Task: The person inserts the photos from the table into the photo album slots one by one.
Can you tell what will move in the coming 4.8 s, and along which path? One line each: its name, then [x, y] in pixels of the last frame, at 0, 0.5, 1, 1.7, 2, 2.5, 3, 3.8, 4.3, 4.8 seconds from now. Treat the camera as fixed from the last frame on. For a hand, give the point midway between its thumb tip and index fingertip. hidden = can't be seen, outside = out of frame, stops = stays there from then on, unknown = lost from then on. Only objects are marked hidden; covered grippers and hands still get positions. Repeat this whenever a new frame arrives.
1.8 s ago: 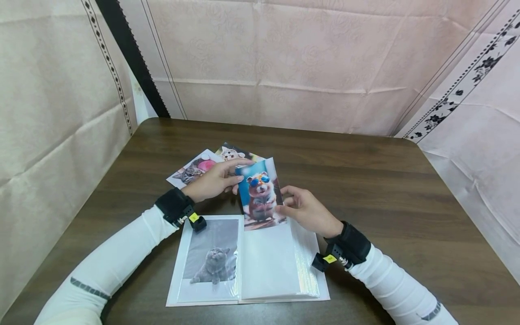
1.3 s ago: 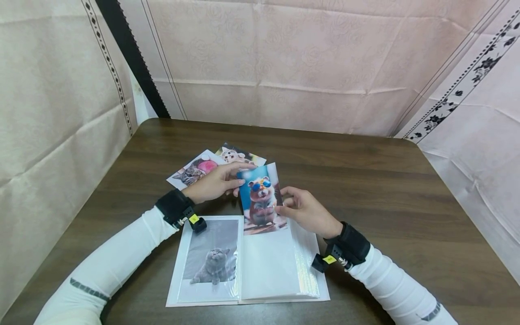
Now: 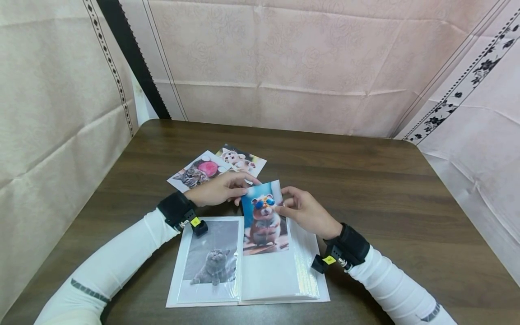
photo of hamster in sunglasses: [264, 217] [265, 222] [265, 230] [267, 238] [267, 244] [268, 250] [258, 248] hidden hidden hidden
left hand: [252, 187] [253, 191] [254, 197] [256, 206] [256, 208] [256, 210] [257, 203] [227, 210] [222, 222] [224, 224]
right hand: [275, 202] [275, 195] [275, 200] [275, 204] [274, 206] [274, 209] [268, 200] [263, 215] [261, 205] [249, 167]

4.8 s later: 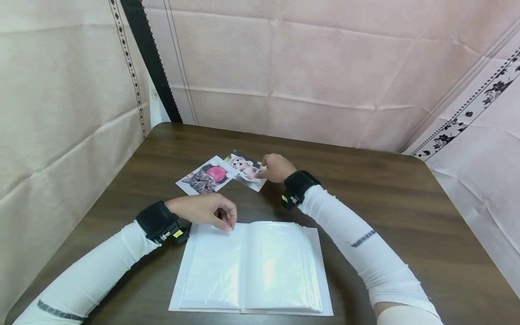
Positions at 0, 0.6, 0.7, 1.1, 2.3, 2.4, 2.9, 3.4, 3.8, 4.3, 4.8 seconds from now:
photo of white kitten with raised paws: [246, 170] [247, 170] [247, 170] [250, 168] [263, 171] [265, 171] [259, 178] [257, 180] stops
right hand: [257, 173] [252, 167] [253, 167] [260, 162] unknown

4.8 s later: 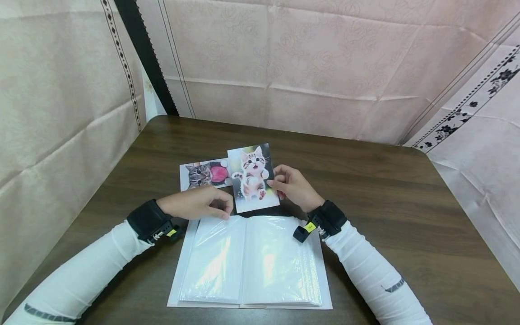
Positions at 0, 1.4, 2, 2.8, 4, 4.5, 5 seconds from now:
photo of white kitten with raised paws: [253, 178] [236, 179] [230, 184] [224, 187] [222, 188] [223, 189] [225, 192]
left hand: [226, 218] [203, 218] [204, 214] stops
right hand: [267, 181] [251, 183] [244, 187] [240, 191] [236, 182] [235, 166] [237, 171]

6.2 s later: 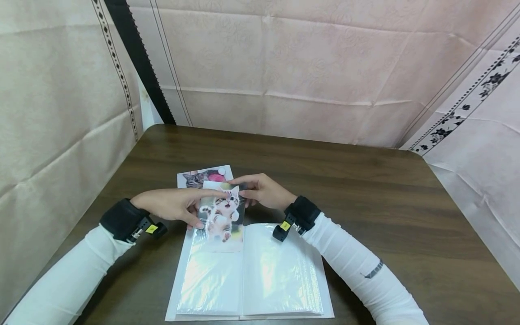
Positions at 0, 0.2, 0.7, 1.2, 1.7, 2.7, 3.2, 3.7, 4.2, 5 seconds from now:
photo of white kitten with raised paws: [221, 216] [222, 217] [220, 221] [219, 226] [219, 231] [219, 238] [219, 242] [216, 249] [215, 253] [213, 262]
left hand: [213, 212] [214, 204] [214, 204] [214, 206] [214, 210] [214, 215] [213, 217] [213, 221] [213, 223] [212, 227]
right hand: [233, 189] [234, 190] [234, 195] [238, 201] [242, 204] [251, 212] [260, 219] [262, 225] stops

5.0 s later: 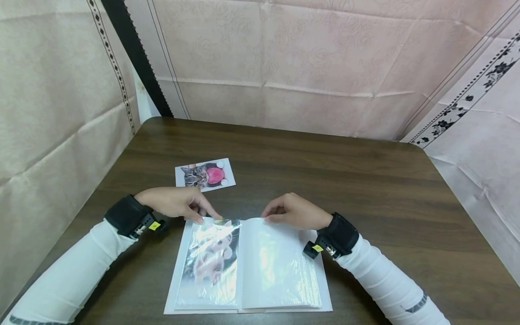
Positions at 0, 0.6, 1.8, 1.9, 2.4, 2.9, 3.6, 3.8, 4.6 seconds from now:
photo of tabby cat with pink heart: [205, 175] [205, 175] [204, 176] [204, 176] [214, 159] [239, 162] [247, 162] [247, 164] [251, 171]
left hand: [210, 221] [211, 216] [183, 172] [183, 170] [197, 157] [218, 155] [223, 158] [222, 159] [226, 165]
right hand: [263, 220] [267, 221] [270, 221] [270, 221] [269, 220] [268, 221] [269, 221] [271, 221] [279, 220]

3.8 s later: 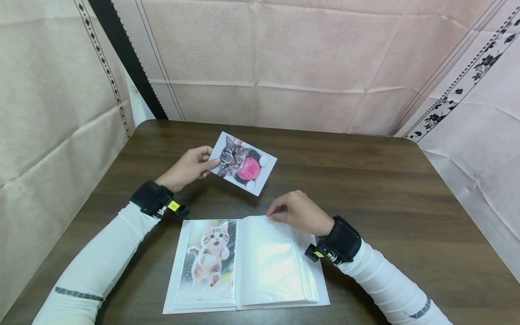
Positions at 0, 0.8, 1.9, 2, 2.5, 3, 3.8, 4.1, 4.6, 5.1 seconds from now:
photo of tabby cat with pink heart: [241, 163] [246, 170] [249, 182] [250, 182] [250, 184] [249, 185] [250, 187] [251, 188] [254, 191] [256, 197]
left hand: [217, 159] [221, 165] [227, 174] [227, 174] [230, 172] [231, 172] [233, 171] [236, 167] [238, 169] [241, 173]
right hand: [266, 219] [274, 218] [275, 209] [276, 206] [275, 204] stops

